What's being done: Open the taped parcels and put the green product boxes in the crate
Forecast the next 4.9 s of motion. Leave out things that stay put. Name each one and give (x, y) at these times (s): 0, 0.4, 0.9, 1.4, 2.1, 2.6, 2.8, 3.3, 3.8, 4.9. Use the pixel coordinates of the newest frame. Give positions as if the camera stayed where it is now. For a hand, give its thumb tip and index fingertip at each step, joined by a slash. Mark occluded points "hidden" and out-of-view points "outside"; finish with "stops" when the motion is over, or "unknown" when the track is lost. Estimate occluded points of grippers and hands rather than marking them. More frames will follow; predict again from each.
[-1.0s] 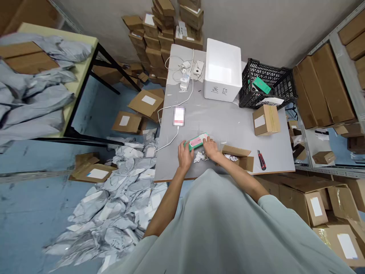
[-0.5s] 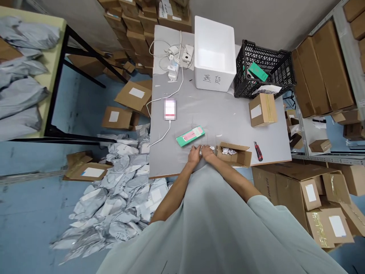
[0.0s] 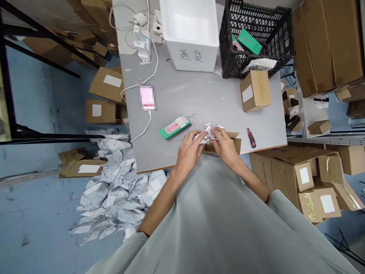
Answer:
green product box with pink picture: (174, 127) (174, 127) (174, 127) (174, 127) (174, 127) (170, 128) (173, 129) (207, 133) (221, 123) (222, 136)
open cardboard box: (227, 142) (219, 141) (217, 143) (215, 133) (154, 151) (144, 153) (134, 157) (136, 155) stops
crumpled packing paper: (208, 137) (223, 143) (219, 143) (216, 135) (154, 155) (146, 155) (133, 161) (147, 155) stops
left hand: (201, 144)/(207, 132) (215, 145)/(223, 136) (204, 145)/(202, 142) (201, 138)/(201, 135) (120, 170)/(121, 165) (114, 165)/(107, 157) (147, 151)/(148, 141) (204, 147)/(198, 140) (225, 142)/(219, 133) (214, 149)/(210, 139)
right hand: (214, 139)/(207, 131) (227, 149)/(223, 140) (236, 146)/(236, 144) (234, 136)/(232, 133) (169, 148)/(166, 146) (173, 131)/(168, 120) (183, 126)/(175, 119) (209, 141)/(211, 136) (227, 131)/(222, 130) (235, 123)/(234, 121)

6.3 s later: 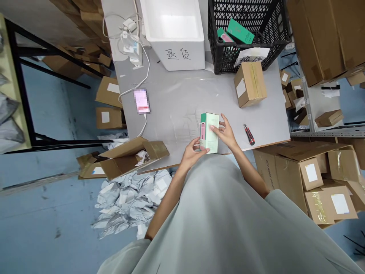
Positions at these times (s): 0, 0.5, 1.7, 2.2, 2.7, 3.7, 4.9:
green product box with pink picture: (209, 133) (212, 135) (211, 135) (211, 134) (208, 132) (204, 139) (203, 125)
left hand: (209, 149)/(201, 138) (207, 150)/(207, 143) (208, 152)/(207, 141) (208, 151)/(202, 139) (207, 149)/(203, 139) (200, 147)/(193, 131) (205, 143)/(195, 133)
right hand: (209, 126)/(219, 112) (214, 126)/(216, 112) (213, 126)/(214, 113) (209, 126)/(218, 108) (208, 125)/(215, 108) (205, 152)/(204, 128) (211, 126)/(209, 117)

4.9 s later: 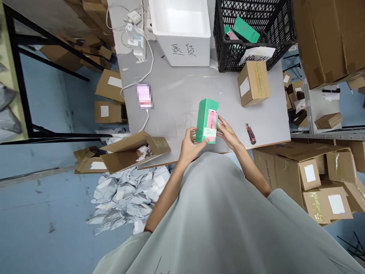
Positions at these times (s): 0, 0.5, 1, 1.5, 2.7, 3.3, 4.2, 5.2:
green product box with pink picture: (207, 122) (216, 122) (225, 101) (239, 63) (249, 22) stops
open cardboard box: (133, 151) (133, 151) (133, 151) (133, 151) (133, 151) (133, 151) (49, 172) (96, 162)
crumpled packing paper: (144, 152) (144, 152) (144, 152) (144, 152) (144, 152) (144, 152) outside hidden
left hand: (209, 139)/(199, 129) (211, 133)/(205, 124) (230, 105)/(222, 101) (250, 63)/(241, 63) (194, 123)/(190, 124) (114, 173)/(115, 169) outside (168, 143)/(171, 141)
right hand: (216, 122)/(213, 114) (220, 124)/(218, 115) (236, 106)/(231, 102) (257, 66)/(251, 65) (210, 103)/(209, 104) (154, 148)/(159, 144) (3, 202)/(27, 185) (205, 145)/(205, 143)

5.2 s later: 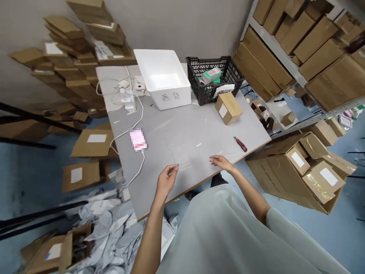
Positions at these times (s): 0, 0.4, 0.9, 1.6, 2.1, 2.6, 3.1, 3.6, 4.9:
taped cardboard parcel with white label: (229, 108) (229, 108) (225, 106) (202, 141) (198, 149) (201, 152) (199, 149) (199, 149) (202, 151)
left hand: (177, 168)/(178, 167) (217, 140)/(216, 140) (233, 115)/(228, 113) (189, 156)/(182, 154) (191, 159)/(183, 155) (188, 160)/(183, 156) (188, 156)/(183, 151) (197, 164)/(190, 161) (184, 160)/(189, 159)
right hand: (208, 161)/(208, 160) (234, 132)/(232, 133) (235, 111)/(234, 110) (222, 133)/(219, 131) (214, 146)/(214, 145) (216, 147)/(216, 148) (213, 142)/(211, 139) (217, 153)/(214, 150) (219, 150)/(215, 150)

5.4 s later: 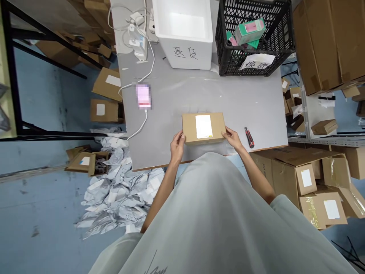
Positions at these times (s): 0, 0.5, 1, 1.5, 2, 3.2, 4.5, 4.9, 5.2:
taped cardboard parcel with white label: (204, 127) (205, 130) (219, 128) (218, 127) (214, 134) (209, 132) (212, 123) (214, 123) (220, 120)
right hand: (220, 132)/(220, 124) (221, 135)/(219, 127) (231, 122)/(229, 118) (225, 118)/(227, 115) (224, 131)/(226, 131) (223, 122)/(218, 125) (225, 127)/(226, 124) (229, 122)/(227, 120) (241, 119)/(236, 117)

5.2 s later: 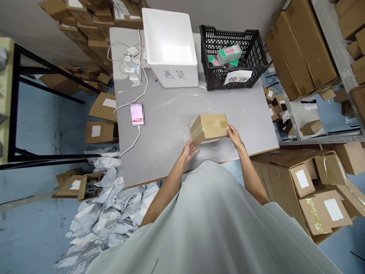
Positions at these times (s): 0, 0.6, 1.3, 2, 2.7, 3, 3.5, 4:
taped cardboard parcel with white label: (209, 129) (199, 146) (200, 144) (198, 138) (199, 143) (201, 149) (200, 144) (196, 138)
red and black utility knife: (240, 143) (240, 143) (240, 143) (240, 143) (238, 140) (225, 141) (219, 138) (213, 129)
left hand: (192, 137)/(196, 140) (178, 142)/(177, 139) (187, 136)/(184, 137) (192, 140)/(185, 140) (194, 155)/(190, 155) (184, 157)/(185, 159) (181, 151)/(183, 145) (180, 146)/(179, 140)
right hand: (227, 126)/(223, 124) (218, 147)/(214, 149) (218, 144)/(214, 145) (216, 144)/(213, 142) (239, 144)/(240, 142) (223, 142)/(226, 140) (219, 137)/(221, 135) (213, 134)/(216, 128)

